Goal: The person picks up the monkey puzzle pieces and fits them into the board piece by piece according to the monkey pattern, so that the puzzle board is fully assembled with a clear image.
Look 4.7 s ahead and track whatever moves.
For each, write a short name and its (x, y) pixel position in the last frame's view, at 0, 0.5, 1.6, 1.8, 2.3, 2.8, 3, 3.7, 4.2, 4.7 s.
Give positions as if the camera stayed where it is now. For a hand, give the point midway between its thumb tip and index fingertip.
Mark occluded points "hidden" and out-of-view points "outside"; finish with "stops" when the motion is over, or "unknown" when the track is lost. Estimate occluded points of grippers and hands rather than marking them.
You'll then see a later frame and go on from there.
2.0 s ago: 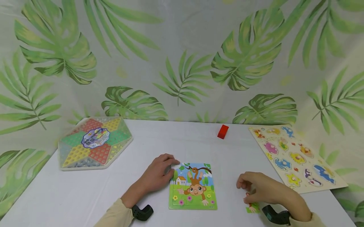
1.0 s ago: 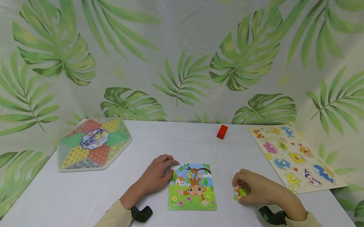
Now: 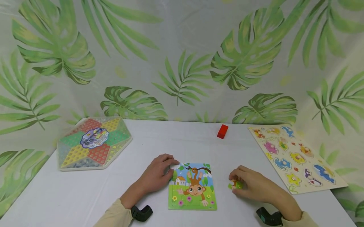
right hand: (232, 186) (232, 185) (231, 184) (231, 184) (230, 184) (227, 183) stops

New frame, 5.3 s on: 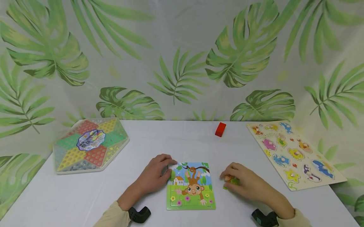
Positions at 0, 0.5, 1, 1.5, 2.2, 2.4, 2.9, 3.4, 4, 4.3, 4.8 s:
green monkey puzzle piece: (231, 183) (233, 187) (232, 188) (215, 195) (207, 197) (207, 197) (208, 197) hidden hidden hidden hidden
right hand: (224, 182) (227, 186) (229, 191) (215, 195) (204, 201) (204, 201) (204, 200) (202, 200) stops

